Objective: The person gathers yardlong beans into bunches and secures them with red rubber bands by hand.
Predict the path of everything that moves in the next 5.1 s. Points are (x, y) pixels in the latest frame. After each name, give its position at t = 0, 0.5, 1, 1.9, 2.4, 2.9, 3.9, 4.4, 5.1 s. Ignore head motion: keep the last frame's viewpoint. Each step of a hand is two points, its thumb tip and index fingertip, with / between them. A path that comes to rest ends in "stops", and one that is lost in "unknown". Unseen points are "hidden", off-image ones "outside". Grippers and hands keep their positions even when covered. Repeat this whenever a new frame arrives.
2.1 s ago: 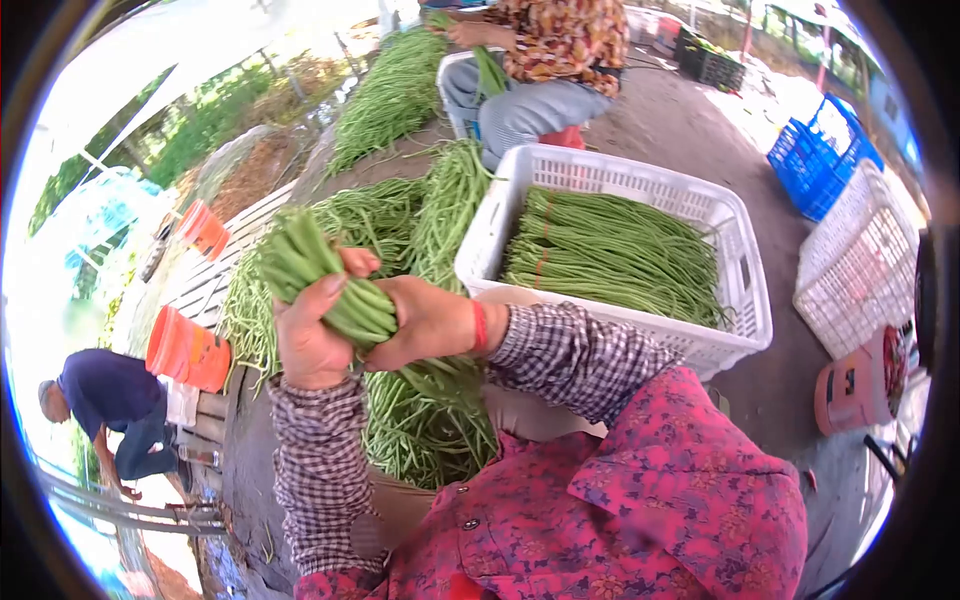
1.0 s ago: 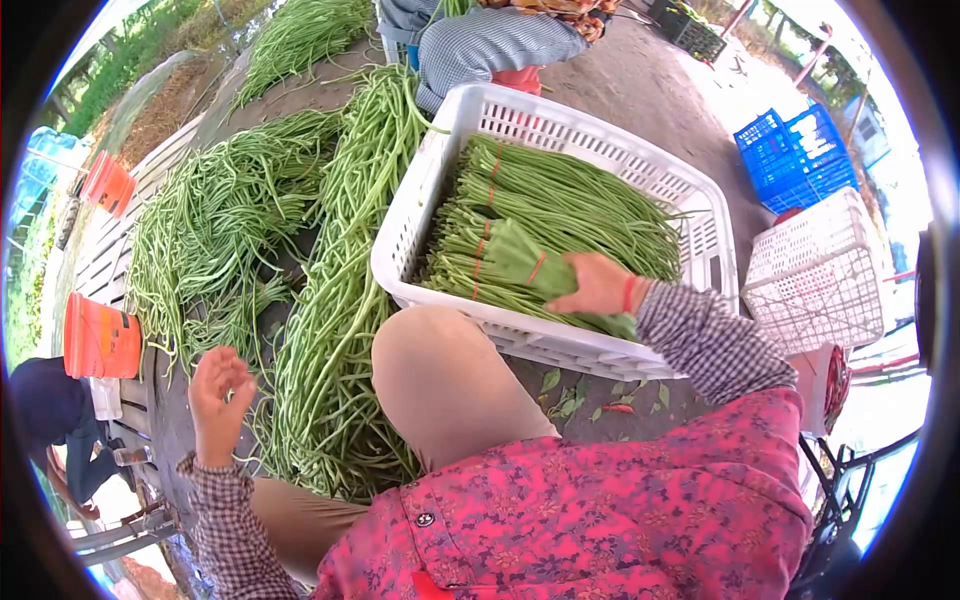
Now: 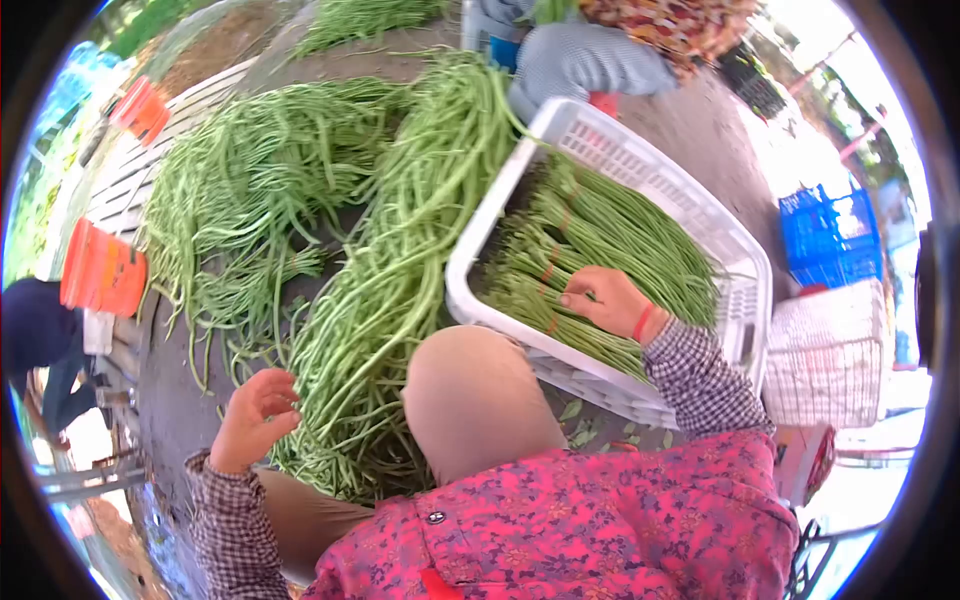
banded bunch of yardlong beans: (255, 285) (255, 285) (258, 283) (217, 358) (105, 444) (181, 446) (165, 438) (167, 451) (164, 452)
single pale yardlong bean: hidden hidden hidden hidden hidden hidden (200, 440) (174, 449) (197, 477)
left hand: (297, 417)/(290, 379) (254, 347)/(255, 341) (295, 273)/(299, 251) (230, 389)/(217, 363) unknown
right hand: (561, 319)/(560, 285) (520, 327)/(519, 276) (472, 343)/(491, 292) (485, 354)/(493, 292) (234, 513)/(143, 380) (203, 522)/(183, 472) (236, 454)/(241, 455) (200, 499)/(206, 480) unknown

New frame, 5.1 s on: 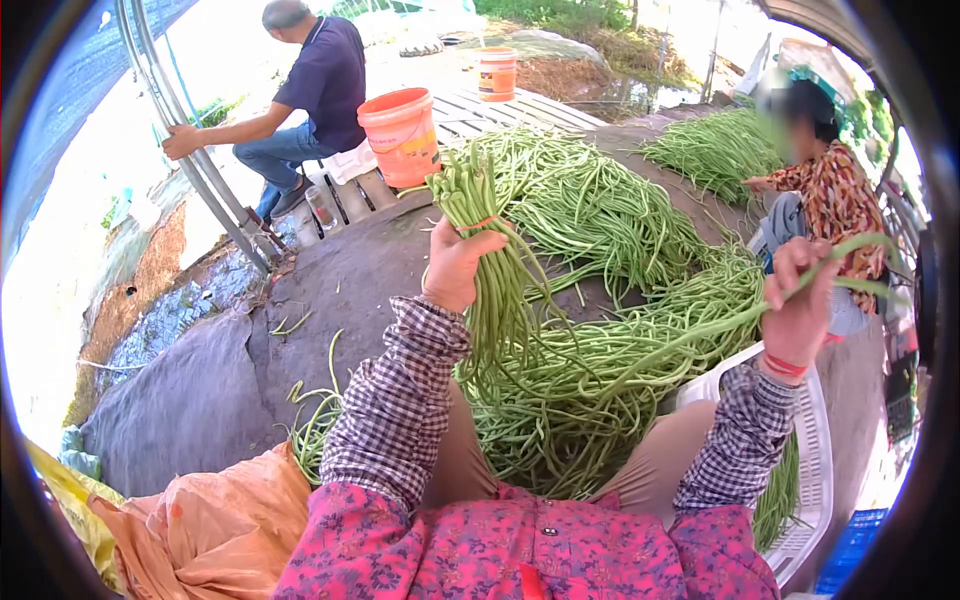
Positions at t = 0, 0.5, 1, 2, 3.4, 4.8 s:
banded bunch of yardlong beans: (492, 277) (564, 307) (584, 319) (569, 292) (515, 292) (550, 293)
single pale yardlong bean: (773, 303) (685, 262) (685, 252) (702, 264) (816, 239) hidden
left hand: (495, 237)/(492, 213) (562, 278)/(577, 242) (592, 297)/(603, 262) (593, 290)/(593, 258) (524, 236)/(520, 223) (562, 292)/(565, 262)
right hand: (827, 257)/(808, 251) (657, 255)/(645, 268) (623, 255)/(632, 245) (640, 274)/(643, 261) (787, 216)/(774, 215) (606, 294)/(616, 293)

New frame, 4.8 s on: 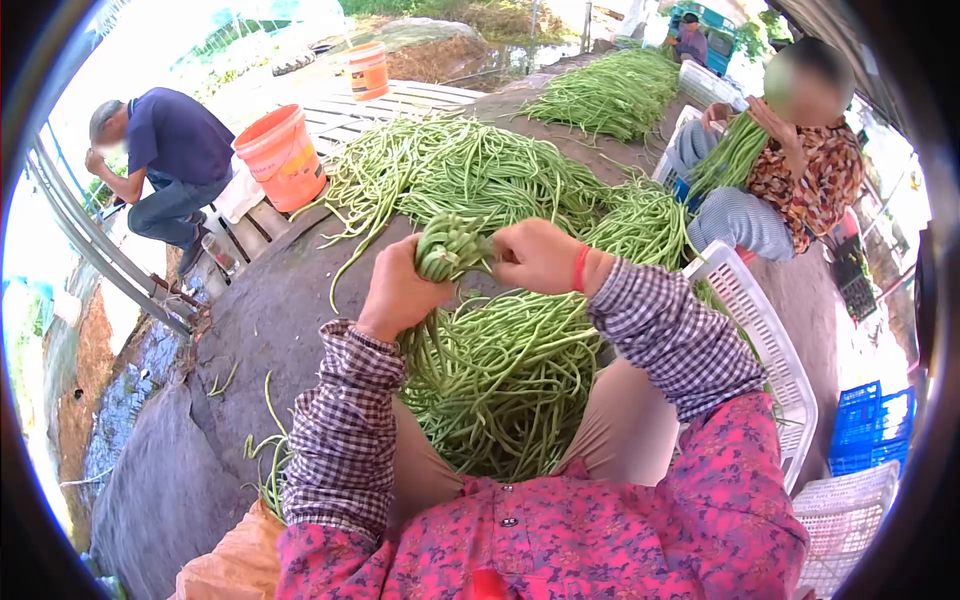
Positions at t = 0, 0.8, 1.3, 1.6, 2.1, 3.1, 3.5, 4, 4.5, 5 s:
banded bunch of yardlong beans: (438, 285) (431, 287) (445, 275) (445, 263) (413, 276) (435, 266) (431, 265) (399, 258) (338, 269) (391, 281)
single yardlong bean: hidden hidden hidden hidden hidden hidden hidden (487, 306) (622, 138) hidden
left hand: (449, 281)/(446, 249) (460, 245)/(452, 220) (468, 239)/(447, 217) (454, 243)/(426, 221) (410, 220)/(401, 198) (408, 245)/(422, 209) (417, 252)/(421, 208) (324, 226)/(337, 196) (276, 212)/(286, 198) (278, 224)/(364, 189)
right hand: (495, 271)/(507, 266) (476, 239)/(498, 207) (453, 231)/(473, 218) (462, 234)/(475, 229) (527, 214)/(517, 200) (469, 236)/(475, 216) (442, 264)/(453, 259) (470, 290)/(477, 300) (633, 158)/(622, 135) (433, 316)/(408, 273)

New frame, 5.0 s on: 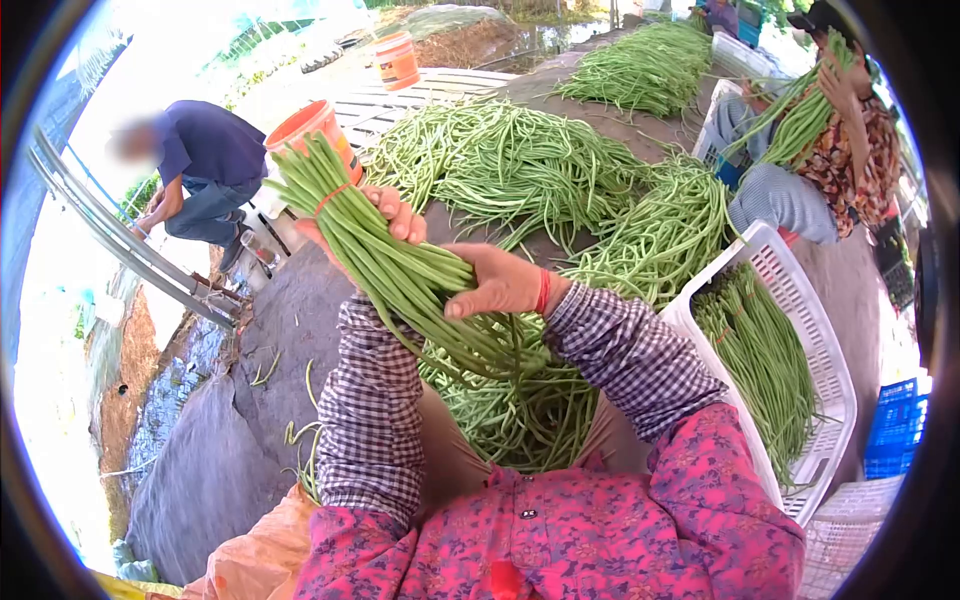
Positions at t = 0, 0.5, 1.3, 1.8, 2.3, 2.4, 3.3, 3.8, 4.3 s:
banded bunch of yardlong beans: (405, 273) (454, 254) (466, 236) (471, 244) (474, 234) (471, 235) (388, 222) (415, 236) (444, 237)
left hand: (294, 223)/(372, 184) (431, 236)/(441, 201) (441, 215)/(448, 196) (464, 227)/(461, 198) (460, 226)/(454, 192) (461, 224)/(452, 193) (338, 206)/(339, 179) (340, 206)/(368, 165) (428, 222)/(435, 187)
right hand: (447, 307)/(425, 263) (480, 257)/(473, 239) (515, 194)/(509, 197) (485, 243)/(489, 232) (499, 228)/(490, 215) (495, 230)/(488, 216) (714, 105)/(683, 103) (490, 216)/(486, 190) (512, 197)/(503, 200)

